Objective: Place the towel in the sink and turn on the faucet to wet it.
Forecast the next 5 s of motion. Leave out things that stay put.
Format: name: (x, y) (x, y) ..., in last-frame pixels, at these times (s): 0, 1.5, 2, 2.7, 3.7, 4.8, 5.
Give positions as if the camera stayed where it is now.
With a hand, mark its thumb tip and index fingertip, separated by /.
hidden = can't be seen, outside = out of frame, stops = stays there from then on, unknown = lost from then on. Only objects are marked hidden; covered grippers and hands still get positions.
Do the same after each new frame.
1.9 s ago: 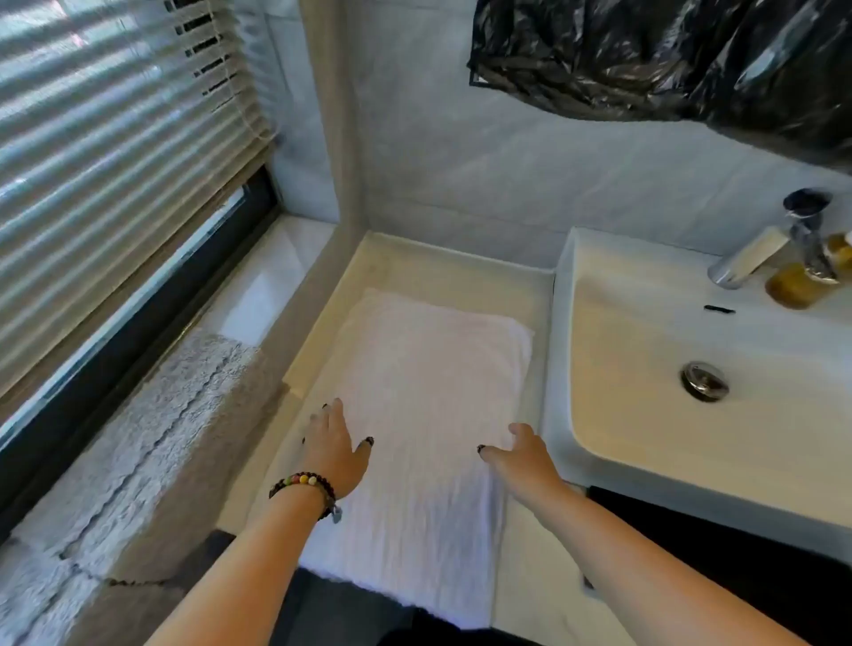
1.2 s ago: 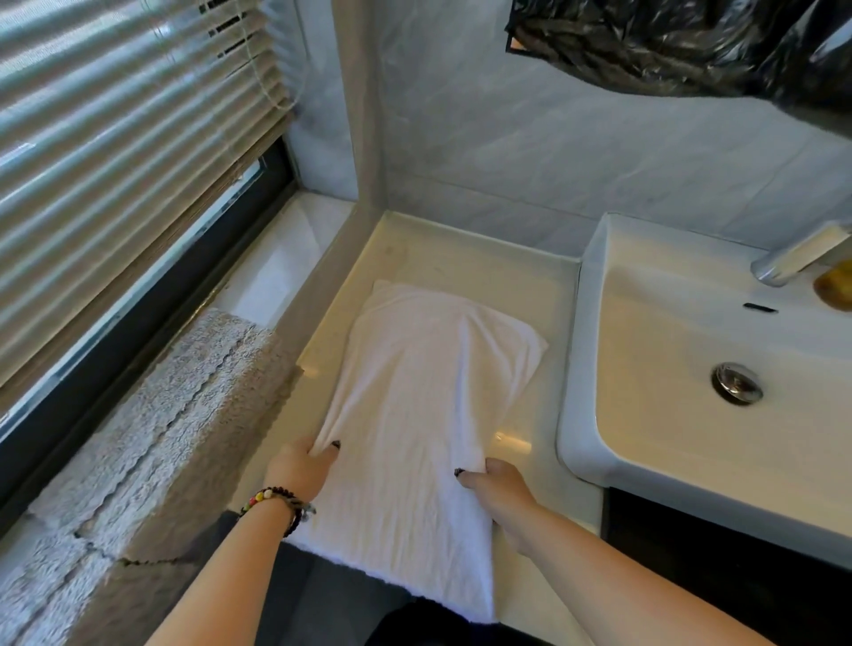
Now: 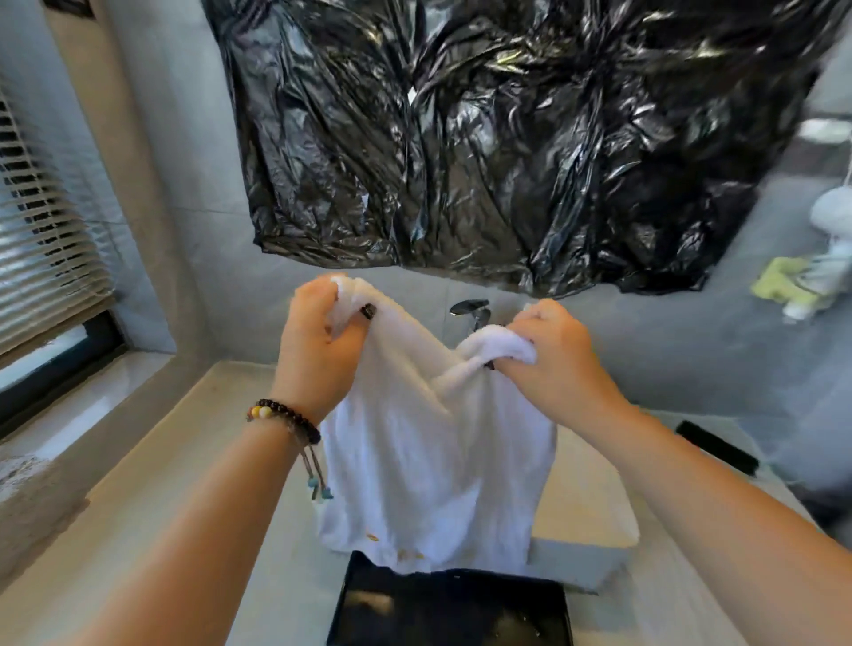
white towel: (433, 446) (477, 511) (477, 511) (477, 511) (449, 524) (482, 499) (482, 496)
left hand: (365, 313)/(354, 313) (417, 399)/(421, 390) (454, 379)/(462, 377) (455, 360)/(483, 367) (440, 455)/(412, 446) (482, 476)/(476, 442) (482, 472)/(482, 449)
right hand: (496, 358)/(509, 360) (515, 373)/(522, 364) (501, 291)/(500, 287) (465, 309)/(470, 311) (470, 452)/(493, 428) (490, 488)/(506, 461) (492, 479)/(506, 463)

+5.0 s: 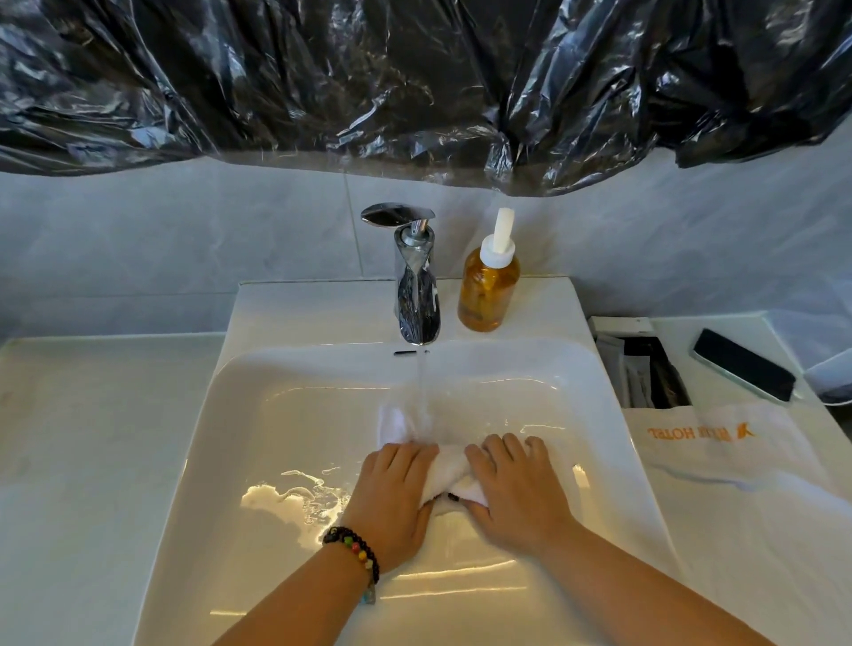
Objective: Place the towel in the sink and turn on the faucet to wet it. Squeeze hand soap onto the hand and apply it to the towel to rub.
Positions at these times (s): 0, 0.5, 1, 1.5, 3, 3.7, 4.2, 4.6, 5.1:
white towel: (446, 469) (429, 432) (439, 413) (436, 408) (404, 452) (398, 439) (360, 466) stops
left hand: (442, 497)/(439, 456) (414, 426)/(411, 387) (419, 428)/(413, 373) (421, 435)/(430, 374) (360, 439)/(389, 400) (377, 466)/(360, 425) (422, 434)/(443, 423) (472, 266)/(497, 260) (453, 272)/(482, 262)
right hand: (457, 499)/(476, 462) (458, 428)/(464, 400) (452, 422)/(446, 383) (449, 417)/(445, 376) (436, 451)/(417, 439) (412, 468)/(427, 426) (532, 291)/(524, 289) (487, 216)/(511, 214) (487, 228)/(509, 229)

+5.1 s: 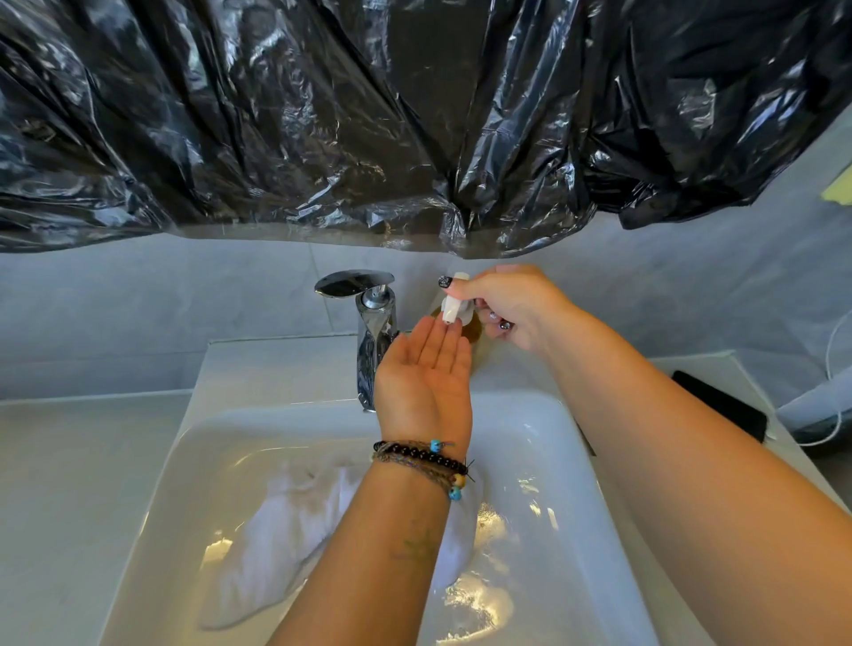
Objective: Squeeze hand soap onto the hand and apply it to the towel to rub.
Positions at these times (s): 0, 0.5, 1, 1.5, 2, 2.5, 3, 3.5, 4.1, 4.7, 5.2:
white towel: (313, 526) (313, 526) (313, 526) (313, 526) (357, 540) (316, 517) (338, 535) (355, 537) (344, 559) (346, 547) (341, 573)
left hand: (411, 336)/(441, 322) (397, 366)/(434, 343) (263, 475)/(305, 443) (313, 496)/(342, 476) (362, 552)/(386, 509) (312, 531)/(324, 484) (309, 552)/(322, 531) (320, 546)/(326, 528) (328, 544)/(339, 506) (337, 536)/(339, 513) (332, 514)/(313, 530)
right hand: (445, 289)/(467, 290) (446, 275)/(465, 284) (334, 304)/(327, 284) (435, 514)/(413, 498) (416, 535)/(421, 484) (342, 551)/(352, 483) (396, 557)/(401, 554) (236, 237)/(225, 252) (283, 461)/(269, 446) (367, 532)/(393, 527) (365, 532)/(356, 500)

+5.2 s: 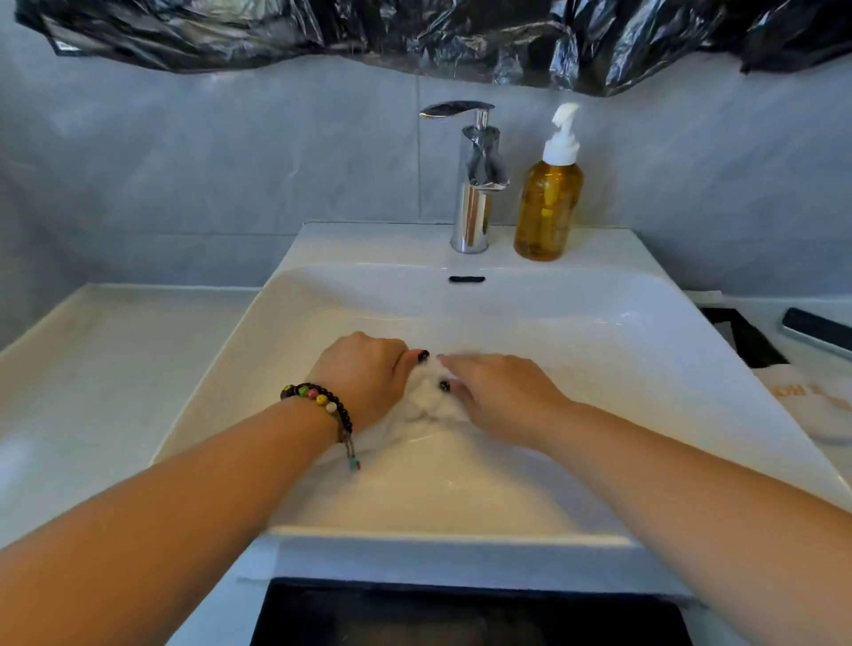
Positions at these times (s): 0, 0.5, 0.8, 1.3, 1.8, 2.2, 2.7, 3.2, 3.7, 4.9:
white towel: (426, 397) (439, 458) (455, 524) (455, 459) (480, 373) (444, 385) (486, 351) (450, 386) (436, 386) (426, 378)
left hand: (418, 349)/(393, 373) (372, 372)/(377, 327) (298, 537)/(317, 465) (383, 446)/(358, 448) (429, 305)/(400, 287) (395, 261)/(392, 261) (403, 263)/(402, 290) (366, 225)/(355, 280) (375, 222)/(348, 283) (371, 250)/(384, 261)
right hand: (449, 376)/(438, 356) (506, 386)/(492, 394) (622, 498)/(581, 527) (526, 413)/(501, 412) (488, 284)/(525, 327) (458, 329)/(460, 353) (488, 255)/(503, 265) (430, 278)/(488, 332) (421, 265)/(455, 313) (414, 309)/(418, 299)

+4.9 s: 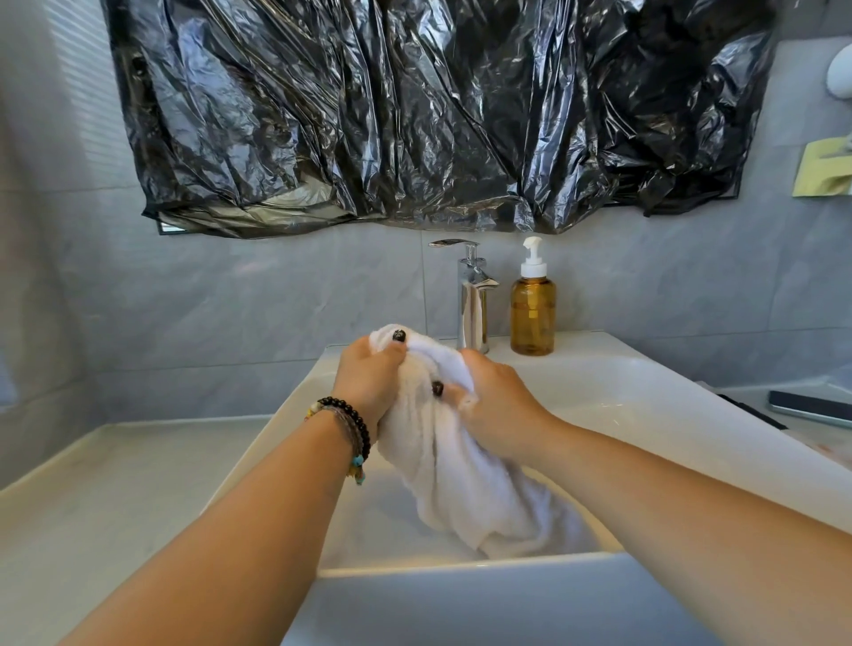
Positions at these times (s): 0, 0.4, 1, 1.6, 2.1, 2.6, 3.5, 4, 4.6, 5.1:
white towel: (453, 453) (465, 462) (481, 440) (479, 427) (451, 417) (453, 439) (464, 448) (458, 441) (477, 457) (466, 483)
left hand: (398, 336)/(408, 346) (406, 317)/(393, 358) (416, 316)/(412, 347) (471, 369)/(461, 346) (431, 340)/(422, 315) (382, 363)/(391, 341) (432, 336)/(413, 367) (436, 333)/(430, 349) (436, 372)/(415, 385) (420, 456)/(382, 480)
right hand: (438, 382)/(439, 376) (441, 339)/(471, 396) (491, 314)/(511, 364) (498, 305)/(506, 357) (460, 360)/(436, 368) (469, 358)/(489, 338) (467, 338)/(479, 364) (487, 315)/(513, 365) (517, 395)/(550, 377) (522, 475)/(556, 474)

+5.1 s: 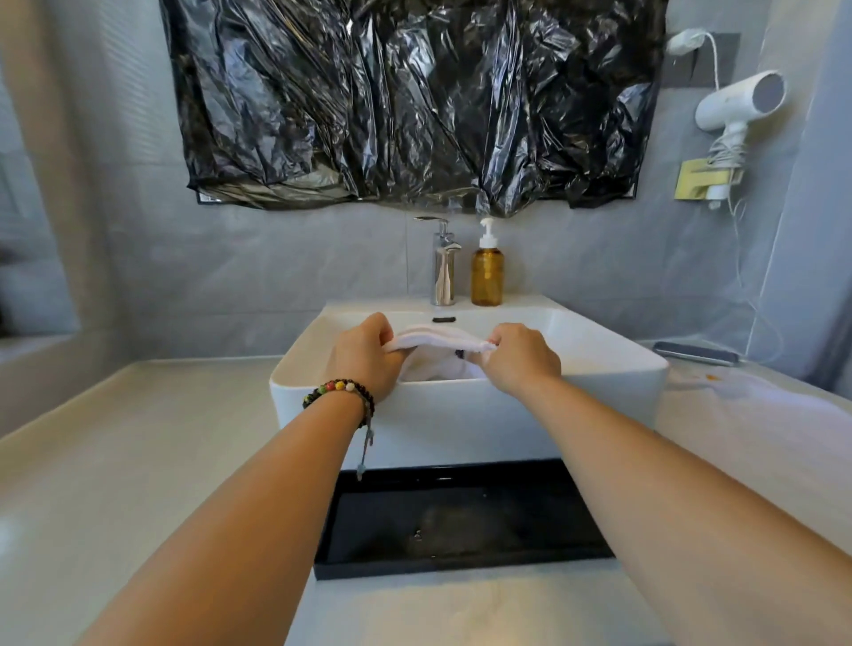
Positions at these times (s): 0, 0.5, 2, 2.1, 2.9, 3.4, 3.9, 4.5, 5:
white towel: (437, 354) (437, 355) (437, 353) (436, 354) (429, 365) (433, 296) (452, 369) (445, 333) (447, 334)
left hand: (410, 337)/(388, 347) (396, 345)/(399, 365) (412, 290)/(404, 302) (409, 284)/(398, 302) (408, 322)/(410, 327) (427, 222)/(402, 231) (429, 358)/(416, 346) (421, 271)/(412, 271) (432, 271)/(405, 271)
right hand: (469, 353)/(490, 354) (477, 353)/(475, 353) (457, 288)/(474, 310) (431, 290)/(464, 309) (435, 339)/(436, 332) (455, 236)/(479, 238) (474, 333)/(486, 326) (490, 276)/(500, 276) (477, 262)/(494, 267)

